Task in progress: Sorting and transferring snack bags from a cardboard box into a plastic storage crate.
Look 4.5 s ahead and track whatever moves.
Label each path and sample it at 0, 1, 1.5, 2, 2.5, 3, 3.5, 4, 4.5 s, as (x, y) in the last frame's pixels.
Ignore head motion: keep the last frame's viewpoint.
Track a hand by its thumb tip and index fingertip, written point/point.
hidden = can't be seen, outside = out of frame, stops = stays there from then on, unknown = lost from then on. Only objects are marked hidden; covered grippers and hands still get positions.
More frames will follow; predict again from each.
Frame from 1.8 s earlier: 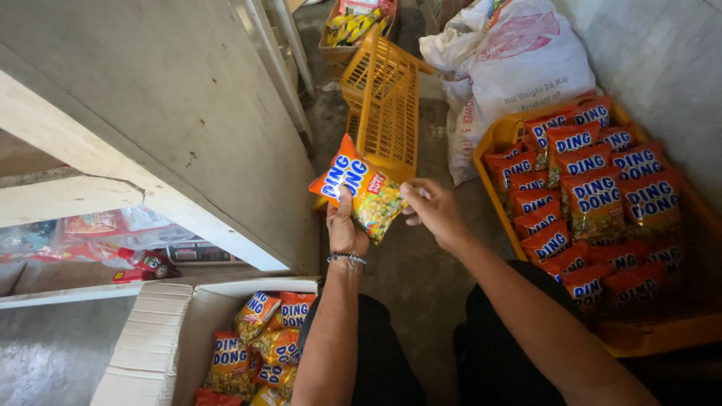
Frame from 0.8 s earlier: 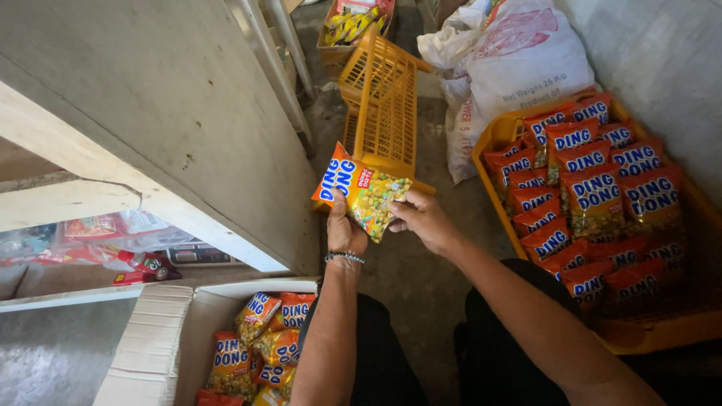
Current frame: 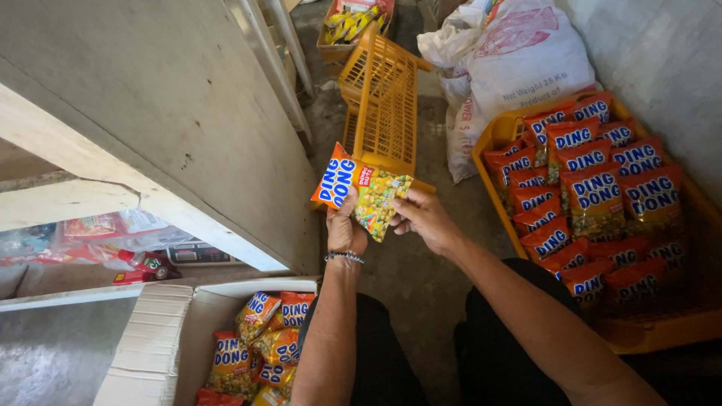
orange Ding Dong snack bag: (361, 192) (361, 186) (379, 181) (384, 177) (394, 175) (393, 185) (393, 204) (386, 200) (402, 213)
left hand: (352, 190)/(346, 178) (345, 189)/(344, 179) (336, 186)/(343, 177) (345, 190)/(343, 187) (347, 192)/(347, 192) (342, 188)/(350, 183) (349, 191)/(355, 188) (333, 190)/(342, 187) (356, 203)/(359, 203)
right hand: (395, 201)/(389, 204) (398, 198)/(390, 200) (417, 185)/(413, 189) (427, 178)/(422, 182) (437, 168)/(435, 171) (437, 170)/(434, 178) (429, 174)/(423, 175) (425, 173)/(421, 179) (431, 182)/(428, 188)

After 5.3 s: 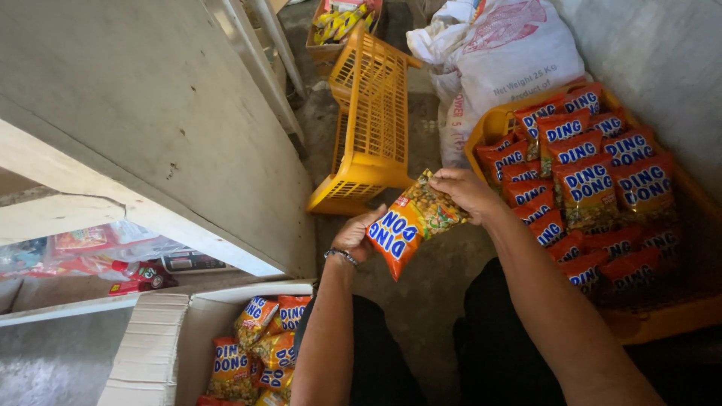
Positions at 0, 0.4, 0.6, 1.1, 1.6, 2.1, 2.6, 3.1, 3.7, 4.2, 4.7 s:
orange Ding Dong snack bag: (414, 220) (401, 187) (390, 182) (368, 194) (369, 193) (380, 194) (421, 160) (632, 112) outside outside (718, 235)
left hand: (381, 205)/(387, 212) (317, 196)/(364, 190) (324, 197)/(366, 184) (352, 191)/(353, 184) (352, 194)/(355, 187) (337, 195)/(353, 184) (375, 177)/(375, 164) (544, 129)/(538, 118) outside/(714, 164) outside/(708, 185) (701, 196)/(691, 204)
right hand: (431, 180)/(428, 188) (437, 165)/(431, 171) (431, 167)/(426, 173) (409, 181)/(405, 186) (384, 202)/(387, 190) (388, 207)/(390, 192) (410, 171)/(419, 160) (588, 134)/(574, 133) outside outside outside/(709, 234)

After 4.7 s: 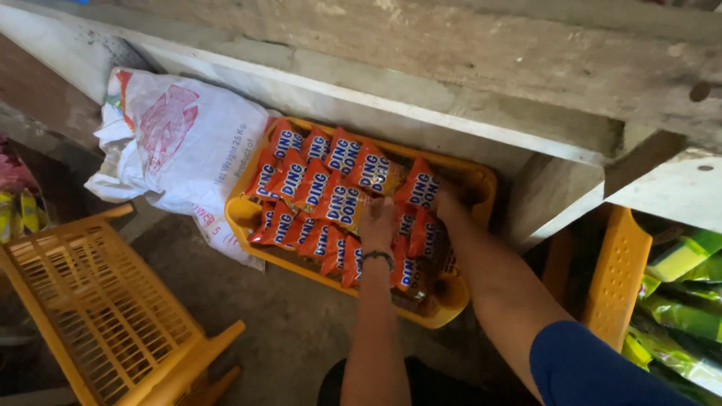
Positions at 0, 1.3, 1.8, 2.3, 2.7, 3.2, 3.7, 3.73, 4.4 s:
orange Ding Dong snack bag: (426, 189) (427, 191) (418, 211) (406, 236) stops
left hand: (387, 199)/(390, 205) (379, 196)/(378, 203) (333, 253)/(330, 245) outside outside outside outside outside outside
right hand: (436, 177)/(427, 181) (410, 192)/(413, 178) (391, 194)/(404, 171) outside outside outside outside outside outside

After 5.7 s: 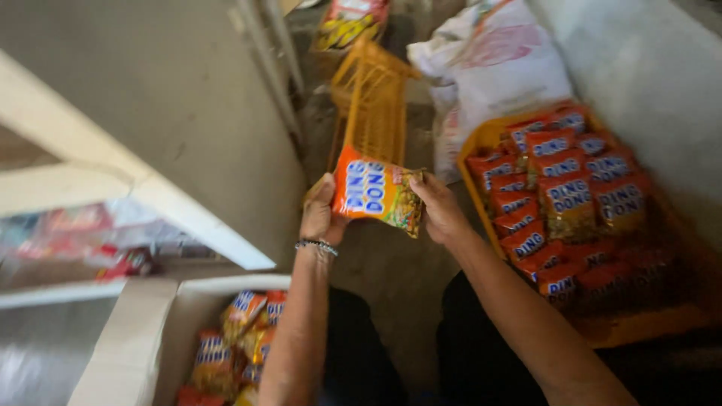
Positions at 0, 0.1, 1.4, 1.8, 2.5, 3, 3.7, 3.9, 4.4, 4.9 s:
orange Ding Dong snack bag: (379, 192) (383, 183) (361, 183) (390, 197) (382, 201) (410, 176) (369, 175) (368, 176) (370, 170) (369, 196)
left hand: (332, 177)/(343, 173) (331, 174)/(347, 167) (337, 181)/(354, 167) (340, 180)/(345, 175) (328, 186)/(326, 189) (349, 183)/(374, 179) (314, 191)/(339, 175) (309, 189)/(333, 175) (311, 187)/(338, 170) (368, 191)/(361, 177)
right hand: (410, 180)/(398, 174) (417, 176)/(406, 171) (405, 184)/(398, 184) (435, 172)/(430, 178) (424, 172)/(419, 178) (456, 170)/(449, 170) (408, 192)/(403, 195) (412, 188)/(408, 195) (412, 186)/(407, 193) (426, 196)/(420, 190)

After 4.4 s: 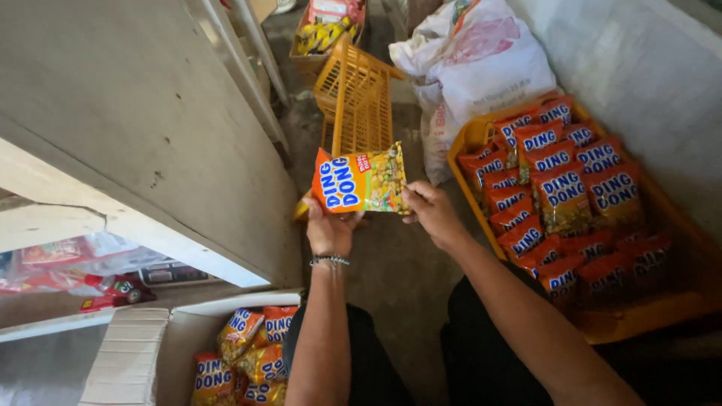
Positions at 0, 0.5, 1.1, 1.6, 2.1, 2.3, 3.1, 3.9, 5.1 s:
orange Ding Dong snack bag: (361, 182) (361, 208) (401, 224) (399, 222) (397, 216) (397, 211) (533, 152) (671, 185) (674, 187)
left hand: (302, 202)/(329, 183) (360, 204)/(352, 189) (393, 214)/(395, 203) (386, 212)/(391, 205) (386, 209)/(393, 197) (396, 218)/(392, 201) (547, 168)/(534, 146) (632, 285)/(619, 263) (600, 298)/(589, 282)
right hand: (404, 196)/(400, 202) (420, 204)/(413, 198) (401, 197)/(403, 189) (412, 186)/(406, 190) (418, 172)/(406, 185) (421, 168)/(410, 182) (542, 148)/(534, 136) (685, 174)/(676, 166) (652, 200)/(708, 183)

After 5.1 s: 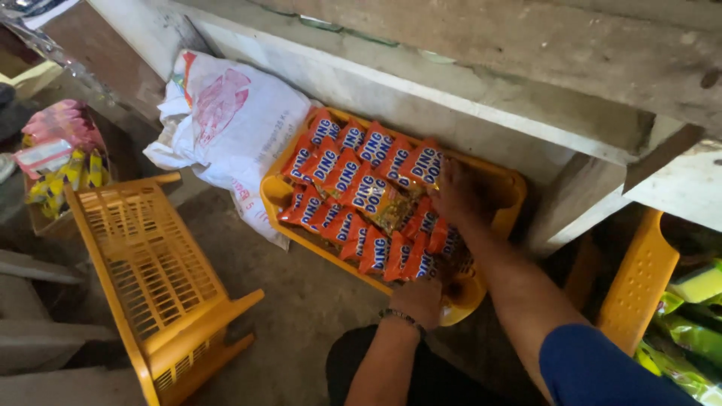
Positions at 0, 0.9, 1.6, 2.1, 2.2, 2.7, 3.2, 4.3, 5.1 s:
orange Ding Dong snack bag: (431, 169) (438, 177) hidden hidden hidden hidden hidden (385, 278) (385, 278)
left hand: (445, 305)/(432, 290) (444, 302)/(432, 287) outside outside outside outside outside outside/(202, 390) outside/(169, 402)
right hand: (427, 186)/(446, 154) (414, 184)/(433, 164) outside outside outside outside outside (189, 361)/(192, 358) outside

